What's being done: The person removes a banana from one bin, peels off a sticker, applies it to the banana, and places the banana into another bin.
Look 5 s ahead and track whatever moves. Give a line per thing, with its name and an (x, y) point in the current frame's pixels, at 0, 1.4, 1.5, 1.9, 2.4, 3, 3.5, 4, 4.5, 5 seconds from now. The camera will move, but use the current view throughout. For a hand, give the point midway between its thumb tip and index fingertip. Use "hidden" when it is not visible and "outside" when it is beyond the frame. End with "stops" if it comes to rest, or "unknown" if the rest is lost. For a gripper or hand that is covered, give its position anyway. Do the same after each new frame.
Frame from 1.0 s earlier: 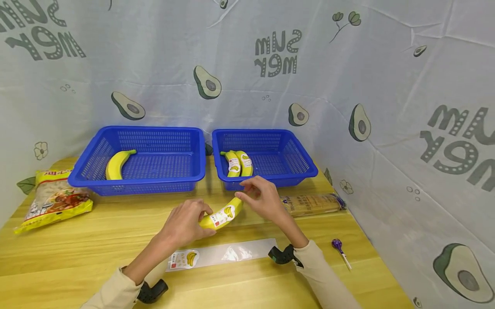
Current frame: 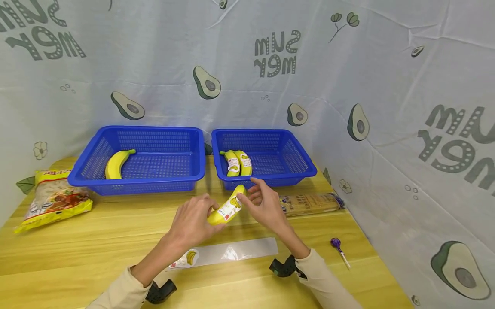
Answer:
yellow banana with label: (227, 210) (256, 183) (258, 180) (259, 168) (257, 155) (255, 147) (255, 148) (257, 152) (255, 156) (253, 158)
left hand: (229, 221) (232, 189) (232, 187) (232, 181) stops
right hand: (252, 188) (270, 165) (271, 162) (269, 150) (266, 138) (263, 132) (263, 134) (265, 141) (263, 147) (262, 153)

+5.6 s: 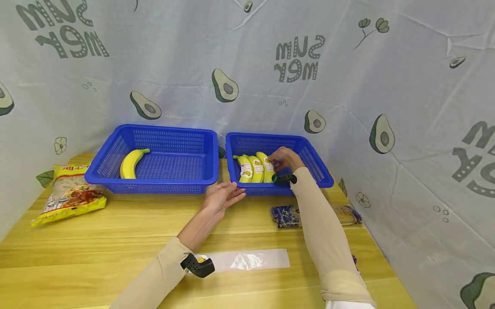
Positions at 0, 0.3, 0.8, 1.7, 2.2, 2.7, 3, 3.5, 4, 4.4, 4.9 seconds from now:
yellow banana with green stem: (130, 161) (130, 161) (130, 161) (130, 161) (130, 161) (130, 161) (130, 161) (130, 161) (130, 161) (129, 165) (156, 161)
left hand: (245, 185) (245, 185) (246, 189) (191, 192) (154, 185) (127, 181) (107, 175) (96, 173) stops
right hand: (277, 160) (278, 158) (278, 157) (273, 137) (247, 121) (204, 111) (182, 115) (155, 126) (116, 154) (124, 163) (171, 157)

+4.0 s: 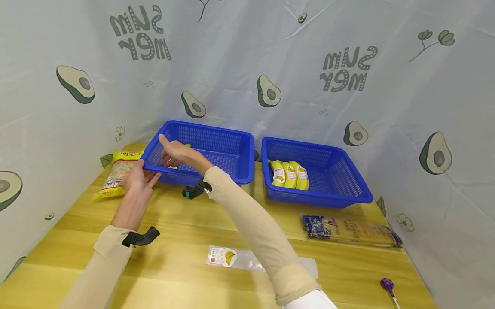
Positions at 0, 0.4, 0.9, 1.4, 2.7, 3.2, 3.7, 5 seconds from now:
yellow banana with green stem: (173, 160) (174, 158) (197, 157) (200, 158) (200, 158) (200, 158) (201, 158) (208, 145)
right hand: (167, 147) (172, 155) (211, 155) (218, 155) (217, 154) (216, 159) (217, 160) (229, 147)

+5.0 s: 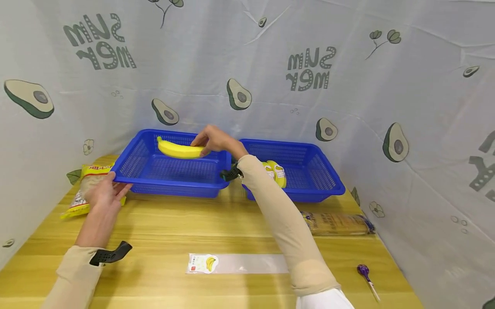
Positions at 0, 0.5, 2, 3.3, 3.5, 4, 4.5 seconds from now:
yellow banana with green stem: (180, 151) (183, 154) (197, 176) (219, 207) (223, 211) (225, 218) (227, 224)
left hand: (119, 172) (124, 172) (155, 160) (200, 193) (206, 198) (208, 204) (210, 212)
right hand: (203, 151) (209, 154) (226, 174) (247, 204) (250, 208) (257, 212) (259, 220)

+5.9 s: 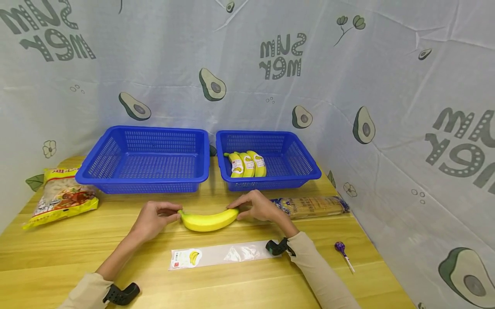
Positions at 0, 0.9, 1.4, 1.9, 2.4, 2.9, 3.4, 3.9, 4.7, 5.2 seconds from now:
white sticker with banana picture: (186, 258) (186, 258) (186, 258) (187, 257) (189, 262) (200, 254) (212, 247) (216, 240) stops
glossy white sticker backing strip: (225, 254) (225, 254) (225, 254) (226, 252) (228, 260) (238, 251) (246, 243) (250, 239) stops
left hand: (188, 215) (183, 229) (191, 256) (192, 264) (193, 266) (207, 254) (218, 246) (216, 237) stops
right hand: (241, 215) (245, 214) (244, 218) (244, 217) (243, 217) (236, 225) (225, 240) (229, 235) (221, 240) (222, 241)

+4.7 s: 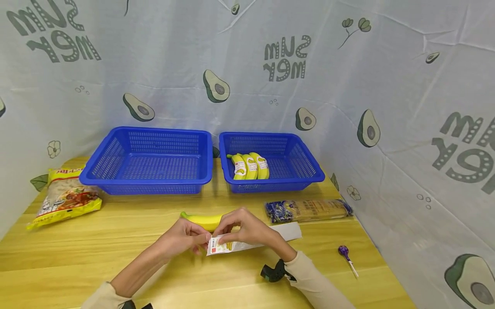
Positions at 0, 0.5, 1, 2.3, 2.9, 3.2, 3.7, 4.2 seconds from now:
white sticker with banana picture: (220, 245) (221, 245) (221, 247) (221, 229) (214, 222) stops
glossy white sticker backing strip: (254, 240) (256, 243) (257, 244) (252, 258) stops
left hand: (220, 241) (221, 241) (220, 243) (219, 235) (212, 226) (211, 225) (211, 226) (219, 225)
right hand: (224, 243) (225, 243) (230, 244) (226, 226) (227, 217) (226, 216) (226, 216) (223, 223)

